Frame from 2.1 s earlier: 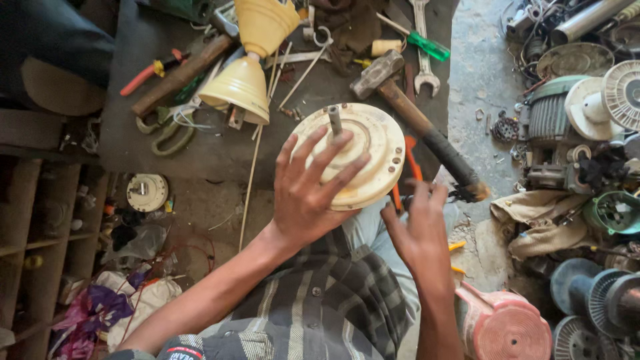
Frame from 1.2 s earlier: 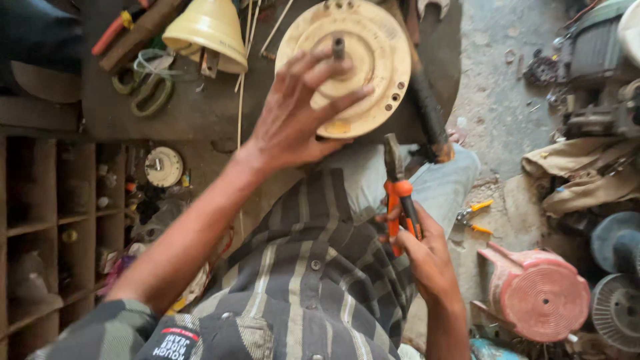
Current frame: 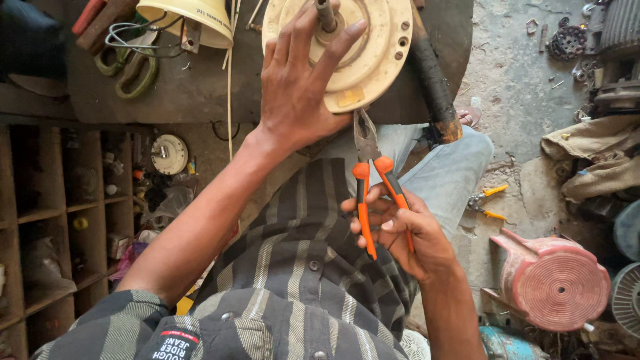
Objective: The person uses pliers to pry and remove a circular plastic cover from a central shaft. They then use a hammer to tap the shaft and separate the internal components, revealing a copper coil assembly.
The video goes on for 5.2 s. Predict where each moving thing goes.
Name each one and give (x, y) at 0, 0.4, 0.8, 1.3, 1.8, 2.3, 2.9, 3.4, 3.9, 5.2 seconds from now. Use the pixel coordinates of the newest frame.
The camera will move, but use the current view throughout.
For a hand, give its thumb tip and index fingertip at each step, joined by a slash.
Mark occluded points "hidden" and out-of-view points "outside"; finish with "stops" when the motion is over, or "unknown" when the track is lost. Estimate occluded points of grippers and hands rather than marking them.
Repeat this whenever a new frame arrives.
orange and black pliers: (373, 172) (372, 173) (378, 170) (384, 169) (384, 170) (391, 170) (371, 176) (374, 176) (372, 177) (395, 188)
left hand: (360, 99)/(358, 30) (358, 98)/(363, 30) (355, 105)/(364, 30) (352, 106)/(366, 31) (361, 104)/(365, 30) (363, 109)/(369, 34) (348, 97)/(367, 29) (355, 103)/(367, 31) (352, 102)/(369, 33) (270, 10)/outside
right hand: (389, 225)/(371, 197) (380, 195)/(367, 195) (368, 196)/(363, 194) (374, 196)/(377, 201) (385, 192)/(373, 191) (387, 192)/(398, 175) (384, 197)/(366, 203) (384, 191)/(366, 198) (384, 199)/(369, 199) (382, 210)/(382, 196)

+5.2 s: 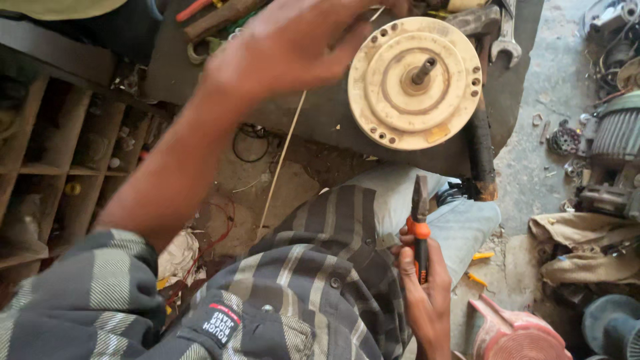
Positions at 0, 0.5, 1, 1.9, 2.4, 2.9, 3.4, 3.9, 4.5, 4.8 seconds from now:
orange and black pliers: (420, 229) (317, 185) (312, 193) (315, 198) (389, 209) (412, 223) (396, 213) stops
left hand: (374, 48)/(398, 23) (310, 114)/(328, 117) (330, 124)/(344, 125) (341, 132)/(350, 137) (400, 142)/(405, 139) (401, 152)/(406, 40) (387, 152)/(400, 45) (388, 152)/(402, 54) (389, 151)/(407, 53) (389, 151)/(408, 53)
right hand: (404, 246)/(404, 234) (385, 188)/(378, 185) (445, 145)/(439, 148) (438, 146)/(434, 149) (365, 236)/(402, 202) (407, 282)/(397, 242) (399, 278)/(382, 234) (388, 261)/(387, 228) (398, 275)/(382, 233) (398, 273)/(384, 235)

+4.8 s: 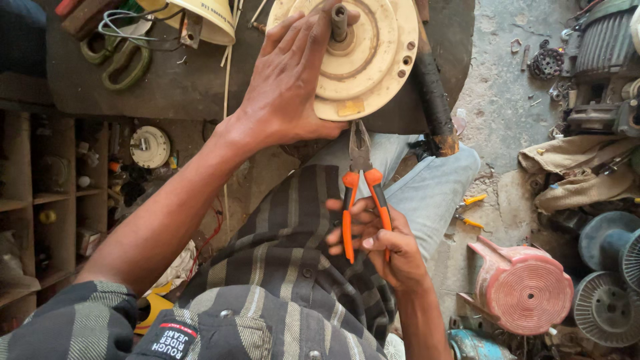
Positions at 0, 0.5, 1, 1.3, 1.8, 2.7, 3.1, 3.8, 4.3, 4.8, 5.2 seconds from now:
right hand: (372, 245)/(352, 210) (372, 229)/(374, 192) (364, 239)/(351, 205) (364, 230)/(361, 200) (368, 238)/(358, 207) (367, 238)/(359, 207) (372, 241)/(360, 202) (370, 233)/(361, 197) (374, 242)/(360, 201) (369, 247)/(354, 207) (373, 233)/(369, 202)

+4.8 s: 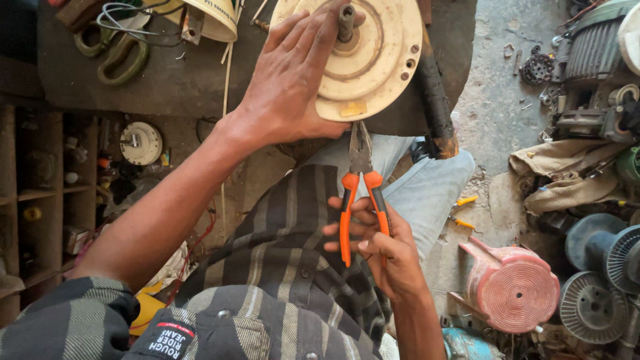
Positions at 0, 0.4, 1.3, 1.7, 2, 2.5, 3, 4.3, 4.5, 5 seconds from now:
orange and black pliers: (362, 184) (371, 180) (381, 176) (384, 176) (370, 180) (371, 181) (375, 180) (373, 181) (381, 179) (379, 181)
right hand: (367, 248)/(353, 208) (371, 234)/(367, 202) (384, 221)/(384, 190) (390, 222)/(391, 197) (373, 233)/(366, 206) (368, 227)/(367, 206) (374, 225)/(374, 201) (372, 230)/(360, 194) (381, 225)/(379, 196) (376, 230)/(377, 204)

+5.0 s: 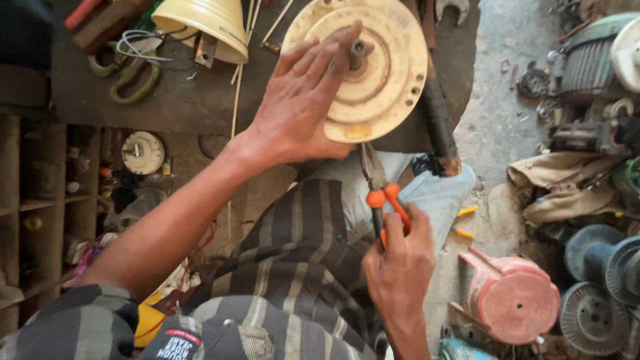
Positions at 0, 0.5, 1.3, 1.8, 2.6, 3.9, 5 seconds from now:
orange and black pliers: (383, 196) (368, 203) (383, 198) (383, 197) (372, 202) (289, 116) (364, 212)
left hand: (344, 148)/(348, 33) (344, 153)/(347, 30) (346, 148)/(350, 32) (355, 157)/(332, 86) (380, 171)/(381, 192) (222, 138)/(245, 132) (301, 126)/(332, 20)
right hand: (380, 245)/(381, 219) (373, 260)/(358, 227) (382, 245)/(382, 213) (381, 237)/(390, 210) (366, 248)/(386, 219) (278, 167)/(282, 141) (363, 284)/(346, 228)

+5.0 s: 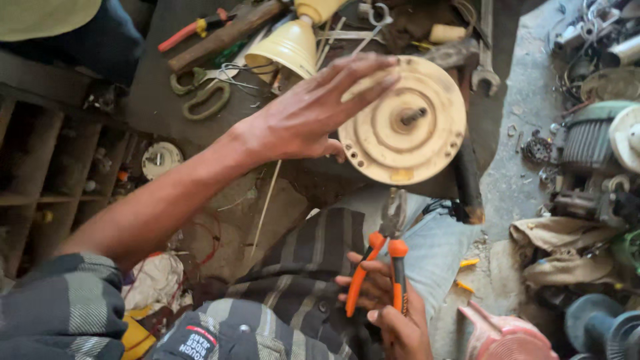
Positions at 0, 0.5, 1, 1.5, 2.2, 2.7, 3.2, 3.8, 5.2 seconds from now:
orange and black pliers: (386, 248) (410, 262) (379, 233) (385, 229) (379, 228) (390, 226) (382, 228) stops
round cream fan motor with shaft: (402, 120) (397, 108) (396, 111) (394, 110) (396, 111) (400, 114) (399, 114) (401, 117) (395, 111)
left hand: (340, 160)/(392, 77) (429, 172)/(393, 88) (370, 172)/(395, 68) (368, 164)/(384, 71) (369, 166)/(386, 73) (380, 174)/(394, 78) (375, 173)/(397, 79) (377, 172)/(397, 80) (415, 102)/(389, 88)
right hand: (380, 320)/(366, 262) (393, 332)/(385, 273) (380, 297)/(365, 244) (389, 295)/(370, 245) (379, 290)/(371, 256) (385, 275)/(382, 242) (384, 290)/(370, 255) (379, 301)/(371, 263) (396, 266)/(374, 237)

